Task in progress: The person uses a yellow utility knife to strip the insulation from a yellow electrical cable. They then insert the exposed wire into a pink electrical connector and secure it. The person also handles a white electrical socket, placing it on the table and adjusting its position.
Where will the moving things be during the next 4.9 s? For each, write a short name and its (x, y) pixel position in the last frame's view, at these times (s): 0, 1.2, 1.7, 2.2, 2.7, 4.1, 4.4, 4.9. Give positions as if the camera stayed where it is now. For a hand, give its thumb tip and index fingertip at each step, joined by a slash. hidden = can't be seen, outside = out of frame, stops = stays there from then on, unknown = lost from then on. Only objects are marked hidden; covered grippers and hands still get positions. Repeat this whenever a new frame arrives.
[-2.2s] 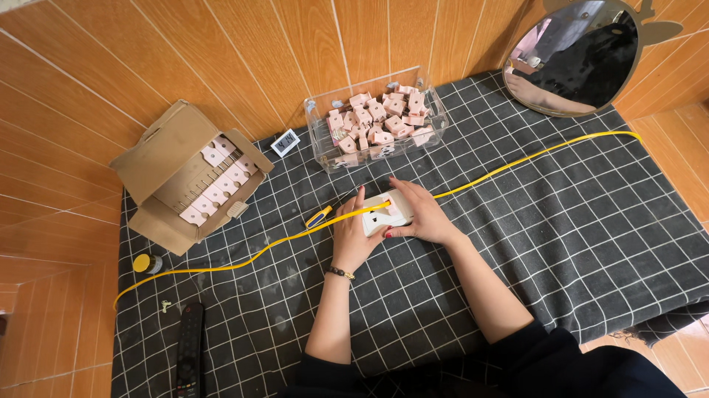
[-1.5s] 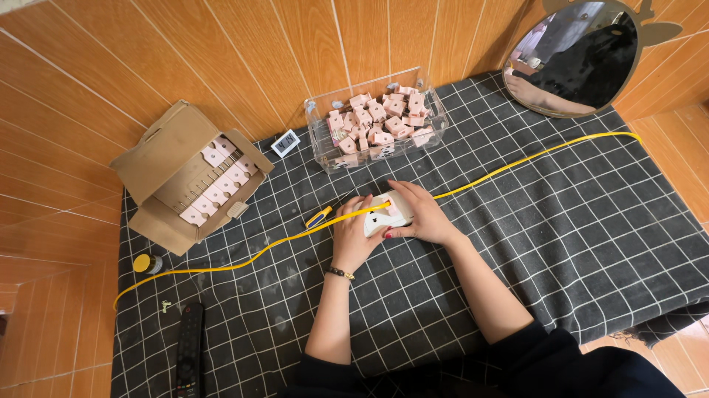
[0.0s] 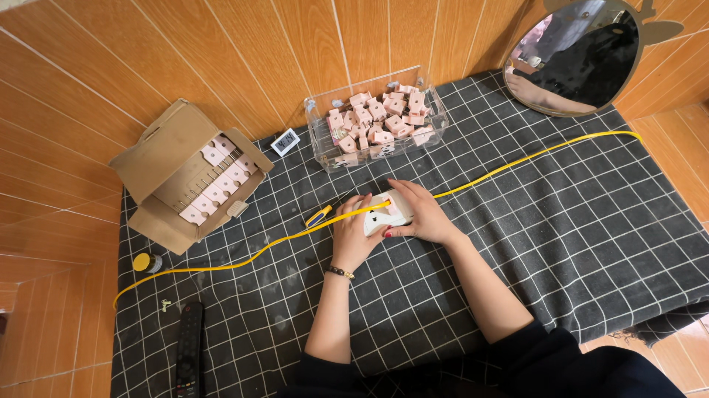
white electrical socket with yellow lead: (385, 212) (385, 213) (385, 212) (386, 212) (386, 212) (385, 212) (385, 214) (425, 163)
pink plug body: (389, 207) (389, 207) (389, 207) (389, 207) (389, 207) (389, 207) (387, 207) (369, 208)
left hand: (389, 226)/(370, 193) (388, 226)/(370, 193) (386, 227)/(365, 188) (388, 225)/(370, 192) (387, 227)/(367, 191) (388, 226)/(368, 189) (393, 227)/(372, 193) (371, 215)/(360, 198)
right hand: (382, 239)/(388, 180) (382, 239)/(387, 181) (381, 239)/(387, 181) (381, 239)/(387, 181) (381, 239)/(387, 182) (381, 238)/(387, 181) (383, 243)/(385, 182) (415, 182)/(458, 148)

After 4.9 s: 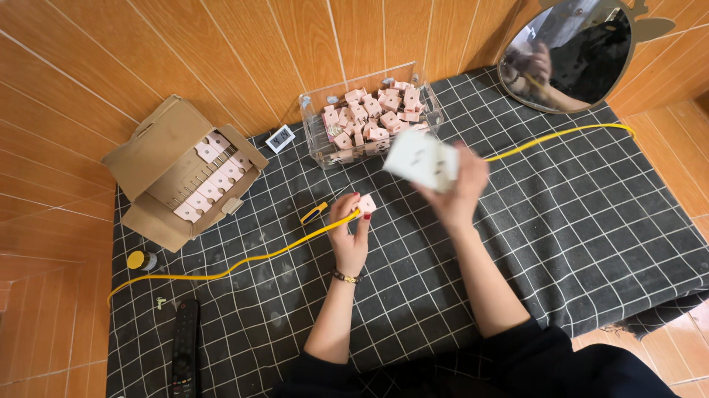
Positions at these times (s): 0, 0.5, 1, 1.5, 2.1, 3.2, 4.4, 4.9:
white electrical socket with yellow lead: (422, 160) (476, 154) stops
yellow electrical cable: (241, 262) (244, 253) (242, 255) (246, 257) (251, 251) stops
pink plug body: (366, 206) (371, 198) (382, 200) (388, 193) (399, 184) stops
yellow and blue screwdriver: (315, 212) (315, 212) (315, 212) (318, 209) (354, 211) stops
left hand: (368, 213)/(357, 195) (371, 210)/(365, 191) (370, 205)/(374, 192) (324, 218)/(315, 197) (360, 213)/(358, 203) (357, 212)/(362, 202) (358, 216)/(367, 203) (357, 213)/(362, 196)
right hand: (411, 179)/(455, 145) (459, 168)/(513, 150) (384, 191)/(379, 189) (394, 183)/(382, 172) (409, 173)/(390, 165) (400, 182)/(401, 170) (406, 176)/(402, 166) (397, 182)/(400, 167)

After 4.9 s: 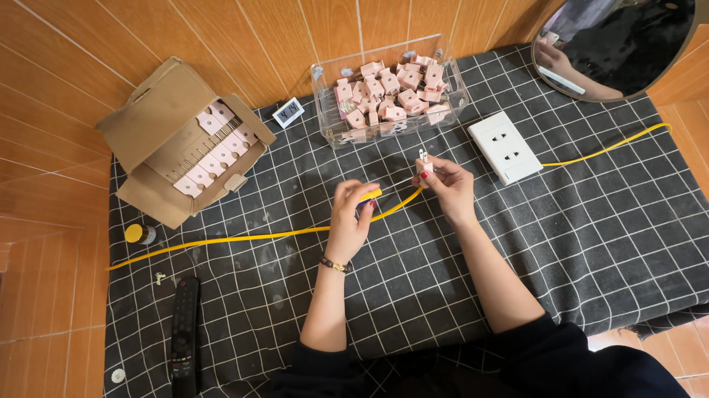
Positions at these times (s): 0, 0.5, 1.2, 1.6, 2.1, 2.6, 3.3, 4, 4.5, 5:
left hand: (371, 199)/(378, 181) (372, 196)/(377, 178) (359, 181)/(371, 188) (362, 184)/(372, 190) (378, 196)/(379, 182) (370, 195)/(374, 176) (372, 190)/(374, 183) (365, 181)/(373, 188) (372, 195)/(373, 173) (365, 181)/(371, 187)

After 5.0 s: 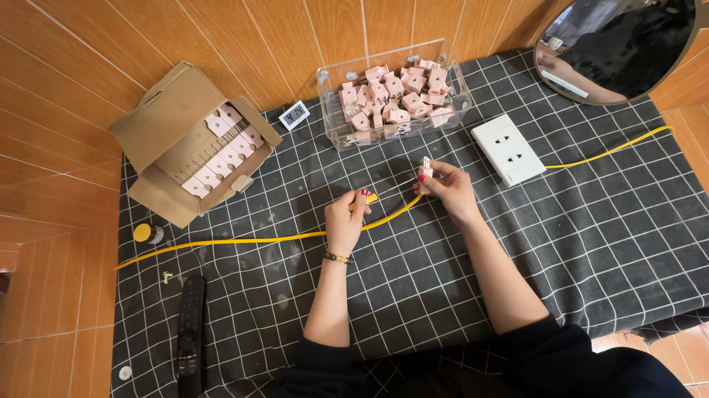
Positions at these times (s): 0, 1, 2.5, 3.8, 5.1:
pink plug body: (424, 176) (427, 181) (403, 172) (435, 149) (435, 149)
pink plug cover half: hidden (432, 177) (438, 157) (452, 160) (452, 160)
small metal plug prong: hidden hidden (410, 146) (404, 142) (419, 170)
small metal plug prong: hidden hidden (412, 154) (406, 151) (423, 175)
left hand: (368, 182)/(374, 188) (395, 207)/(382, 200) (382, 206)/(378, 200) (379, 203)/(375, 201) (375, 196)/(378, 186)
right hand: (411, 170)/(415, 156) (417, 163)/(416, 160) (428, 171)/(435, 145) (419, 185)/(407, 185) (422, 168)/(421, 163)

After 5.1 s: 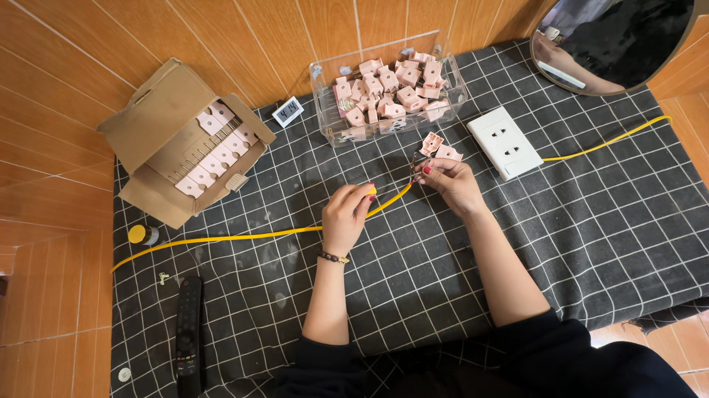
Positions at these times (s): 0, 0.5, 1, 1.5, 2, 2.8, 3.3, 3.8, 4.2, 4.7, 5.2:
yellow and blue screwdriver: (370, 192) (370, 194) (369, 197) (367, 195) (370, 203) (378, 211) (377, 210) (380, 217) (379, 217) (370, 198) (367, 196)
small metal plug prong: (415, 166) (416, 166) (415, 169) (415, 168) (414, 167) (418, 161) (413, 157) (399, 174) stops
left hand: (372, 193)/(374, 182) (372, 194)/(375, 184) (365, 185)/(373, 183) (373, 191)/(375, 177) (384, 209)/(373, 197) (384, 212)/(383, 203) (381, 208)/(381, 202) (386, 216)/(390, 208) (386, 217)/(390, 207) (378, 196)/(379, 188) (368, 194)/(372, 185)

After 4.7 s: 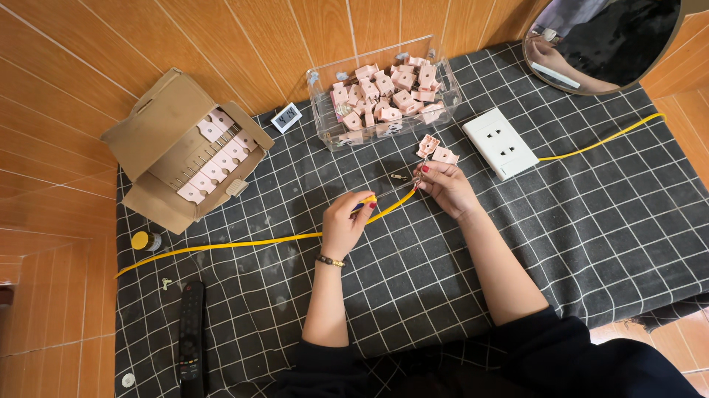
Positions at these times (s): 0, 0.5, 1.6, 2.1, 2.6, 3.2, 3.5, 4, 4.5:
yellow and blue screwdriver: (368, 200) (365, 198) (365, 199) (362, 199) (367, 202) (375, 211) stops
left hand: (376, 198)/(376, 190) (366, 196)/(370, 187) (369, 196)/(370, 187) (368, 193)/(370, 182) (372, 190)/(376, 192) (385, 213)/(380, 203) (379, 209)/(379, 200) stops
right hand: (419, 163)/(413, 160) (418, 164)/(413, 161) (409, 170)/(410, 168) (407, 171)/(406, 167) (406, 168)/(406, 165) (415, 161)/(411, 160) (419, 160)/(414, 164) stops

